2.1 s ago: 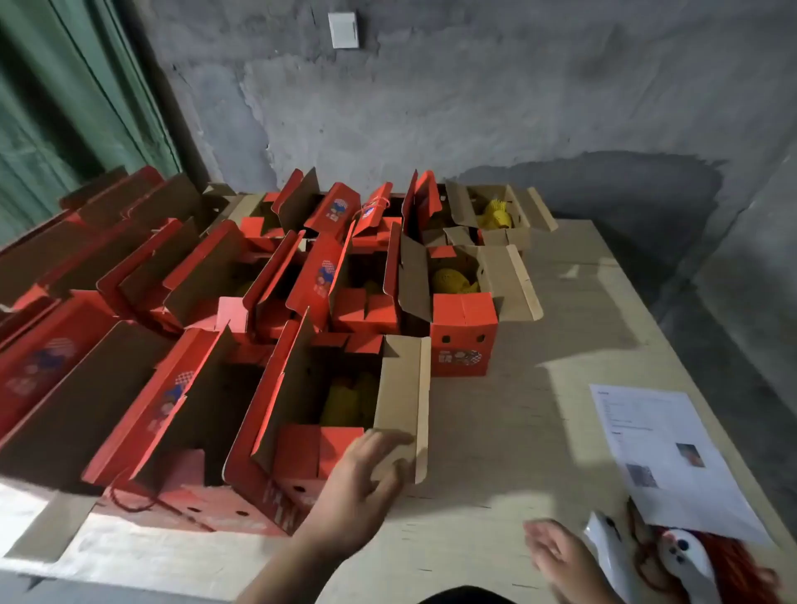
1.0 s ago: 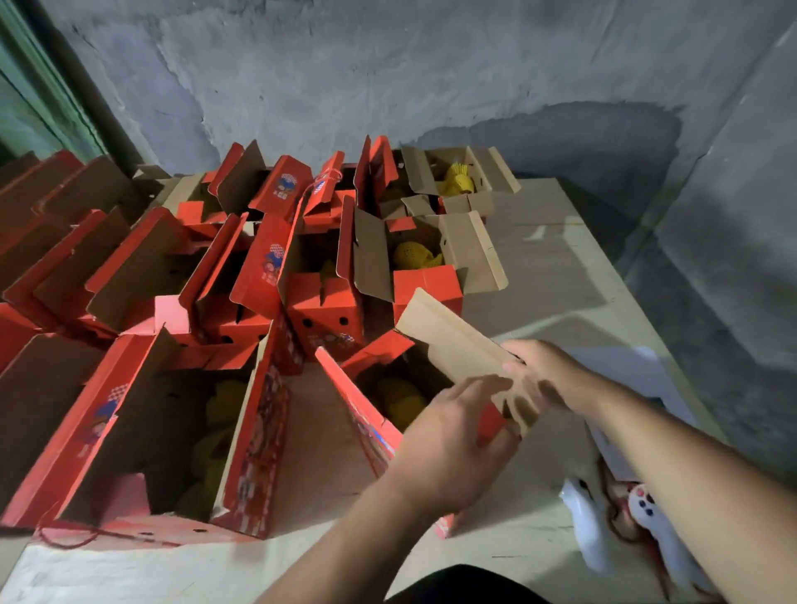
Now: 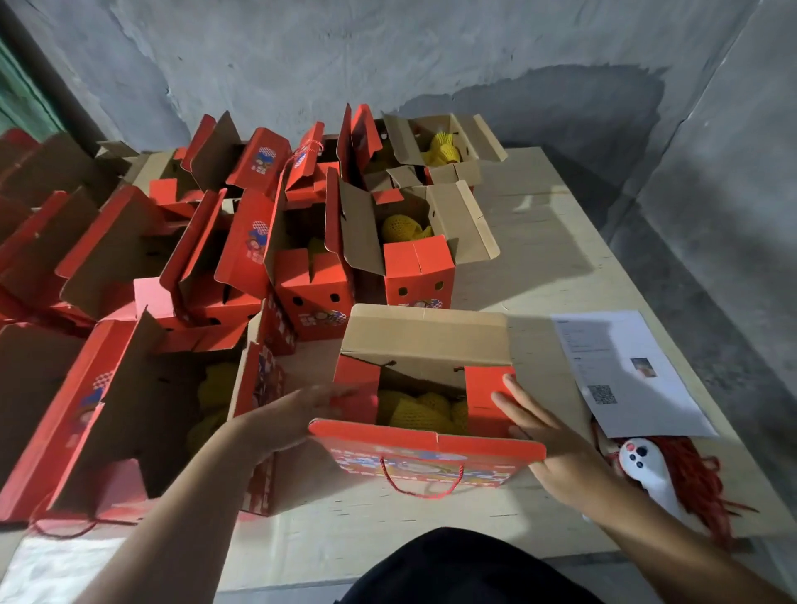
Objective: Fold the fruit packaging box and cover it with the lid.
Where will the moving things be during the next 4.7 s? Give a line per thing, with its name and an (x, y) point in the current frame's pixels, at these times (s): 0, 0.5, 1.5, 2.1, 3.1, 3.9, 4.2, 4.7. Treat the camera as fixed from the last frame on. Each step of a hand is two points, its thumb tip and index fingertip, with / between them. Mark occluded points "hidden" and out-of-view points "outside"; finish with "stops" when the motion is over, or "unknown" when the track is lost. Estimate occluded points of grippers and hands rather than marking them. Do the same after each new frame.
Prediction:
red fruit gift box with rope handles: (426, 417) (415, 417) (438, 415) (446, 425) (441, 428) (447, 433) (444, 428) (450, 426)
left hand: (343, 421)/(366, 396) (337, 415)/(352, 377) (424, 464)/(386, 389) (406, 431)/(358, 412) (407, 400)/(386, 358) (416, 415)/(388, 383) (417, 430)/(397, 390) (412, 397)/(396, 359)
right hand: (513, 429)/(497, 390) (533, 480)/(506, 399) (473, 415)/(474, 378) (471, 387)/(475, 370) (466, 390)/(456, 349) (458, 410)/(452, 352) (458, 423)/(459, 358) (464, 393)/(461, 344)

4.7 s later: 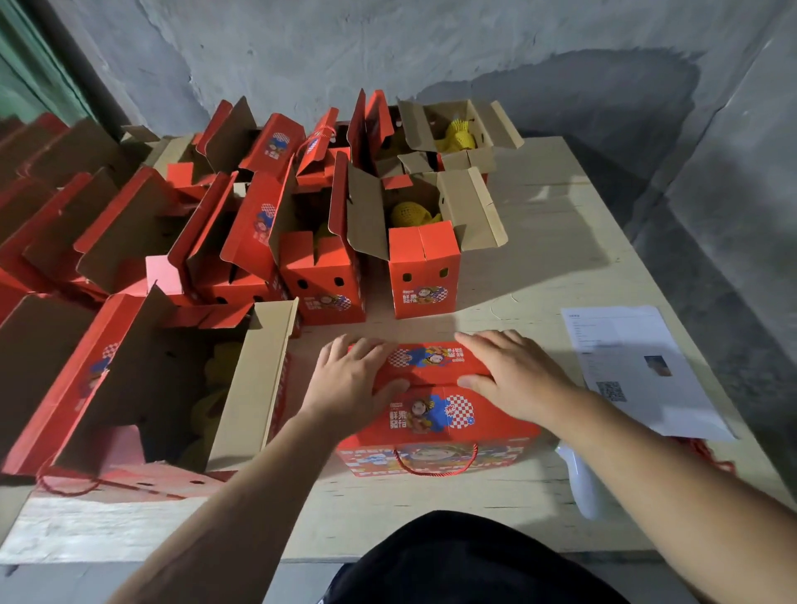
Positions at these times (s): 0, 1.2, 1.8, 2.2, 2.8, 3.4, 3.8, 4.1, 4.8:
red fruit gift box with rope handles: (436, 406) (428, 400) (427, 400) (430, 393) (414, 400) (408, 401) (409, 404) (424, 366) (418, 372)
left hand: (405, 379)/(393, 342) (429, 450)/(396, 368) (420, 446)/(391, 373) (383, 419)/(378, 349) (352, 371)/(363, 385) (372, 333)/(371, 322) (319, 302)/(326, 290) (354, 324)/(361, 320) (395, 390)/(399, 364)
right hand: (459, 378)/(460, 329) (435, 420)/(443, 352) (441, 446)/(456, 371) (443, 469)/(468, 399) (424, 414)/(429, 411) (403, 386)/(393, 355) (413, 316)/(407, 300) (369, 186)/(346, 179) (412, 279)/(403, 281)

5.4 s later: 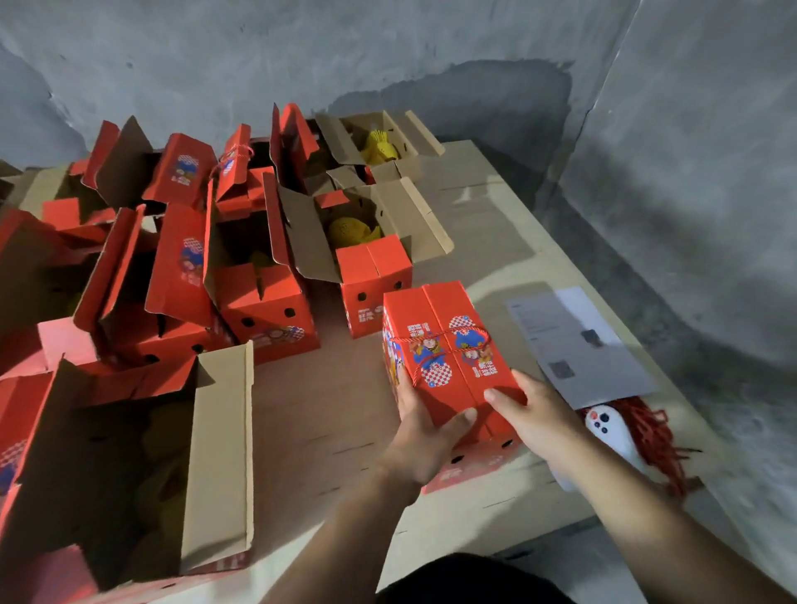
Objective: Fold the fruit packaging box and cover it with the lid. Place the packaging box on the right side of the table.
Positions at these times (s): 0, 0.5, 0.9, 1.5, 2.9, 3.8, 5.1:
red fruit gift box with rope handles: (451, 380) (516, 255) (494, 243) stops
red fruit gift box with rope handles: (365, 258) (365, 258) (365, 258) (365, 249) (410, 371) (389, 410) (413, 429)
left hand: (473, 415)/(417, 358) (535, 253)/(502, 229) (502, 275)/(489, 240) (373, 313)/(367, 264) (393, 377)/(383, 378) (350, 422)/(299, 394) (329, 414)/(299, 416)
right hand: (487, 390)/(485, 383) (565, 239)/(556, 227) (521, 256)/(523, 233) (414, 311)/(393, 256) (494, 424)/(471, 360) (465, 385)/(455, 346) (481, 364)/(488, 356)

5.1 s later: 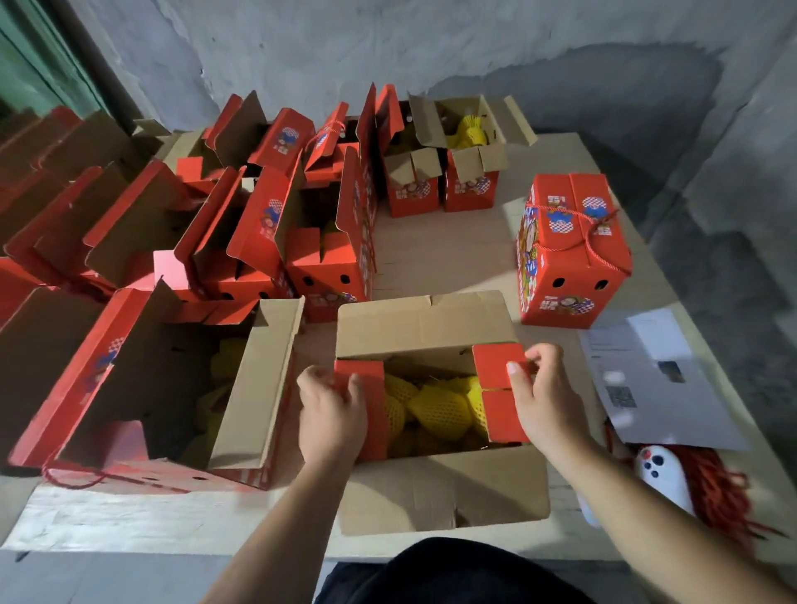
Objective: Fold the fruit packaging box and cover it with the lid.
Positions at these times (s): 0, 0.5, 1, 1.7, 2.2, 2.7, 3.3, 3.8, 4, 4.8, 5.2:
left hand: (353, 374)/(328, 371) (356, 372)/(346, 344) (333, 374)/(351, 352) (396, 392)/(386, 343) (396, 396)/(383, 349) (412, 389)/(397, 363) (443, 456)/(408, 378) (440, 458)/(406, 389) (441, 459)/(406, 386) (442, 457)/(435, 382) (443, 455)/(442, 381)
right hand: (514, 363)/(523, 357) (517, 361)/(522, 331) (539, 351)/(519, 350) (500, 411)/(479, 371) (539, 465)/(520, 415) (479, 456)/(501, 379) (474, 455)/(503, 356) (483, 370)/(464, 354) (472, 386)/(468, 359) (477, 385)/(450, 350) (479, 385)/(440, 343)

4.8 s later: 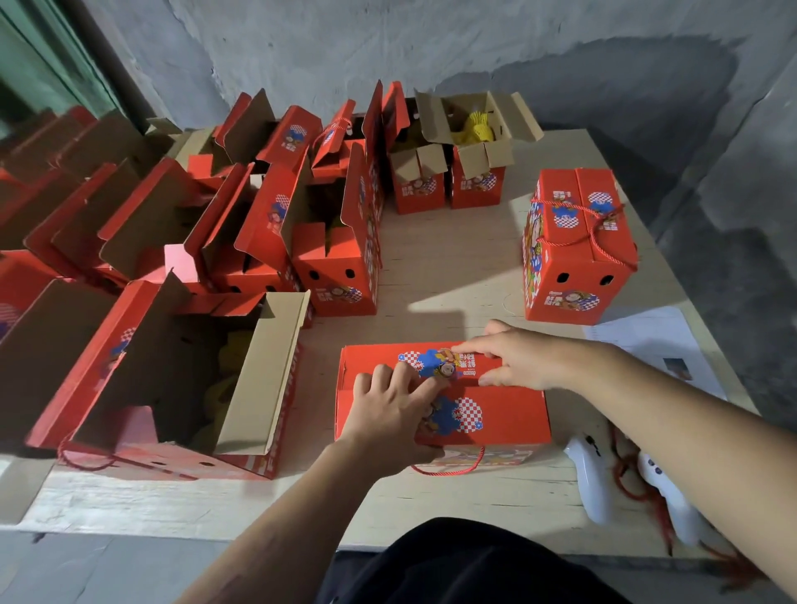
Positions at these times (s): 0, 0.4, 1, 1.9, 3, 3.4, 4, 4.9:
left hand: (443, 448)/(436, 374) (443, 445)/(443, 372) (446, 444)/(418, 360) (415, 373)/(408, 332) (428, 375)/(406, 338) (455, 373)/(441, 330) (445, 370)/(435, 326) (399, 394)/(342, 361)
right hand: (478, 377)/(452, 343) (480, 378)/(442, 335) (486, 364)/(465, 336) (474, 384)/(465, 342) (452, 457)/(463, 383) (460, 462)/(470, 402) (468, 406)/(477, 345) (474, 374)/(485, 333)

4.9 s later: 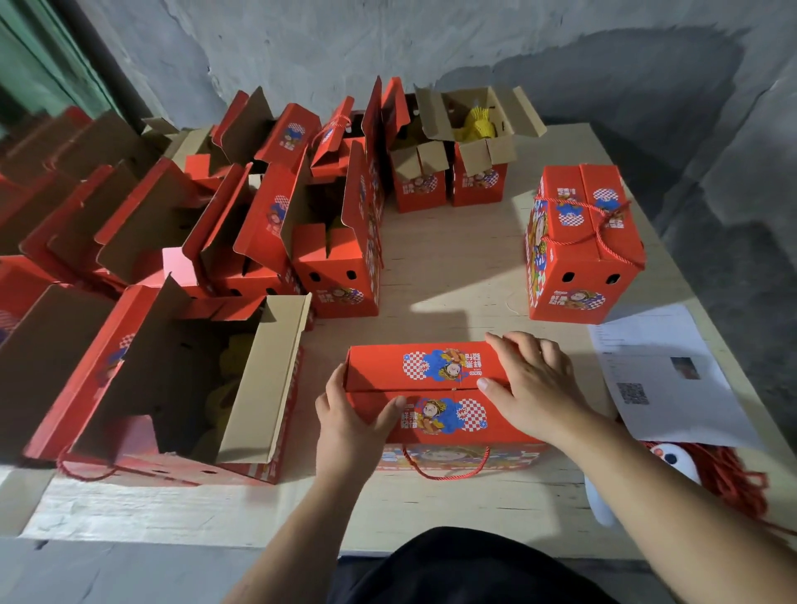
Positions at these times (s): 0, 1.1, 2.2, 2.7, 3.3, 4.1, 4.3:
red fruit gift box with rope handles: (443, 406) (445, 406) (478, 386) (477, 375) (476, 363) (464, 360) (465, 361)
left hand: (404, 400)/(344, 366) (440, 314)/(456, 353) (431, 385)/(423, 377) (500, 407)/(436, 359) (468, 364)/(440, 325) (474, 388)/(461, 348) (473, 387)/(464, 343)
right hand: (480, 378)/(490, 335) (402, 390)/(400, 375) (463, 297)/(469, 329) (489, 384)/(510, 351) (445, 314)/(462, 278) (490, 384)/(502, 341) (489, 376)/(506, 331)

